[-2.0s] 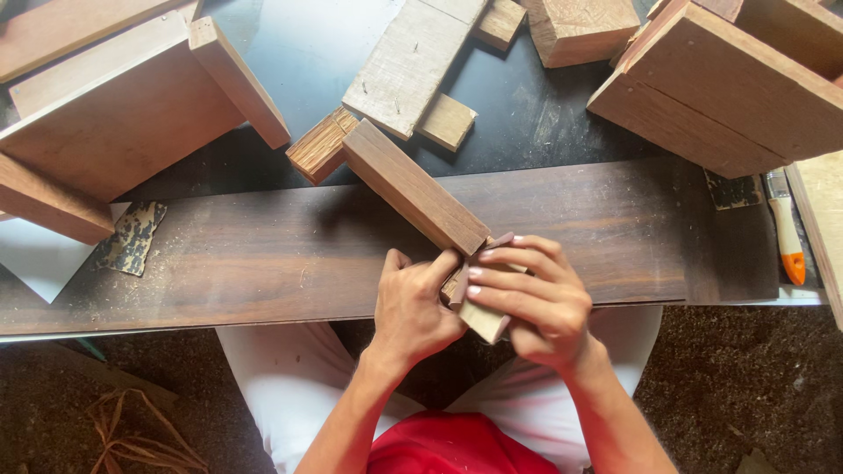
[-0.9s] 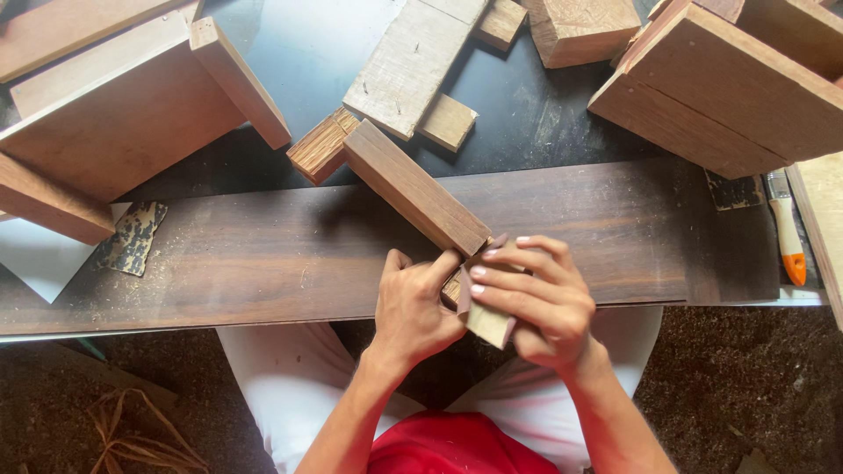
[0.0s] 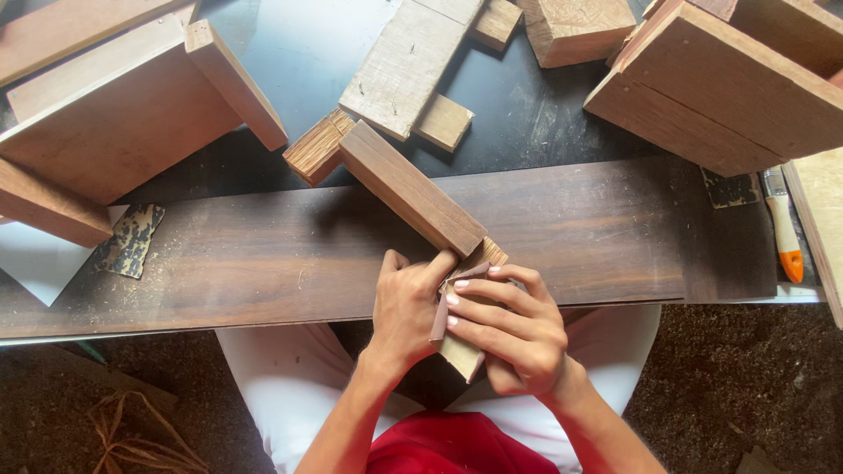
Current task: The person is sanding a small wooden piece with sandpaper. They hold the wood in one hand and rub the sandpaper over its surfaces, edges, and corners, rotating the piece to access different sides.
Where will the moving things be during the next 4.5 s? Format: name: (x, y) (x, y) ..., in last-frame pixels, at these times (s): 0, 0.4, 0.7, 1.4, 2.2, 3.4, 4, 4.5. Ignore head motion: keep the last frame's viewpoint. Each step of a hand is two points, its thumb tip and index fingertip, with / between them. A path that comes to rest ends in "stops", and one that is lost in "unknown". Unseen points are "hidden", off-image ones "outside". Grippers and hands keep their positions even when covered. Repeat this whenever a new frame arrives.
folded sandpaper: (462, 327) (494, 295) (513, 271) (468, 312) (481, 282) (471, 294) (457, 316) (468, 305)
left hand: (463, 292)/(451, 275) (464, 298)/(459, 265) (479, 301)/(467, 260) (467, 295)/(456, 275) (465, 298)/(459, 269) (466, 296)/(460, 266) (468, 306)/(455, 273) (469, 300)/(460, 265)
right hand: (482, 334)/(456, 319) (510, 291)/(486, 274) (537, 268)/(511, 248) (487, 318)/(461, 302) (501, 293)/(479, 268) (491, 310)/(461, 290) (476, 328)/(445, 320) (489, 319)/(458, 304)

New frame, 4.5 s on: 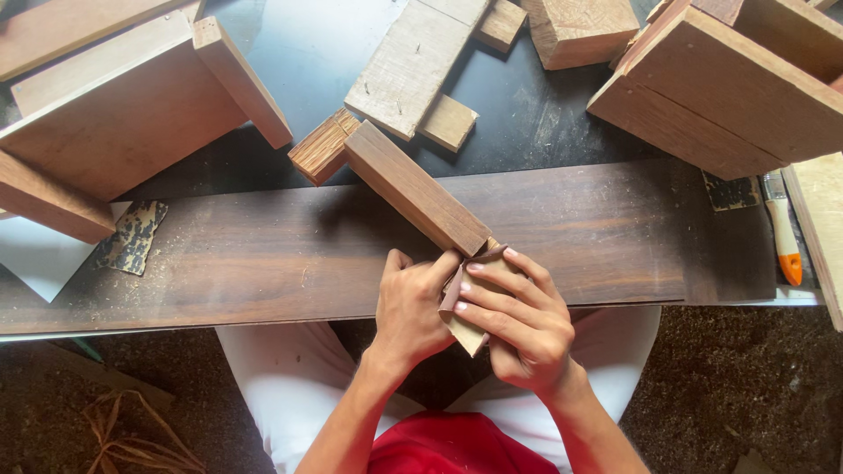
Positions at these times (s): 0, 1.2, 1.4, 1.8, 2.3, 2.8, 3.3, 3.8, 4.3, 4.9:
folded sandpaper: (473, 303) (484, 285) (468, 303) (484, 300) (500, 276) (494, 269) (481, 290) (473, 290) (512, 280) (512, 256)
right hand: (493, 317)/(463, 301) (493, 304)/(474, 278) (473, 323)/(453, 300) (498, 314)/(475, 291) (518, 293)/(498, 263) (507, 292)/(484, 265) (493, 309)/(472, 280) (474, 317)/(458, 287) (507, 295)/(489, 271) (514, 275)/(505, 249)

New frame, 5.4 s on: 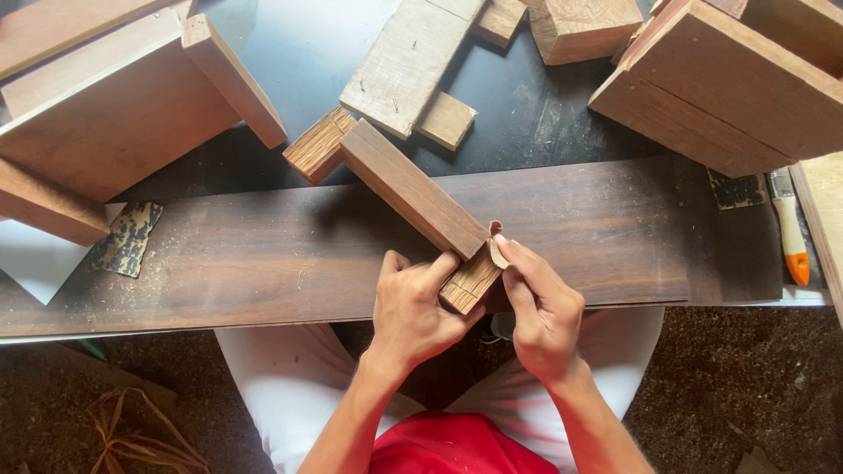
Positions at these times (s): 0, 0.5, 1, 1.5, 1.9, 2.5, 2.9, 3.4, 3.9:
folded sandpaper: (499, 248) (501, 268) (502, 262) (464, 317) (507, 266) (470, 310) (489, 281) (482, 296) (471, 302)
right hand: (512, 271)/(505, 242) (515, 287)/(502, 258) (514, 282)/(502, 251) (474, 342)/(452, 311) (525, 289)/(501, 257) (487, 332)/(461, 301) (505, 304)/(480, 272) (504, 318)/(473, 288) (487, 320)/(462, 297)

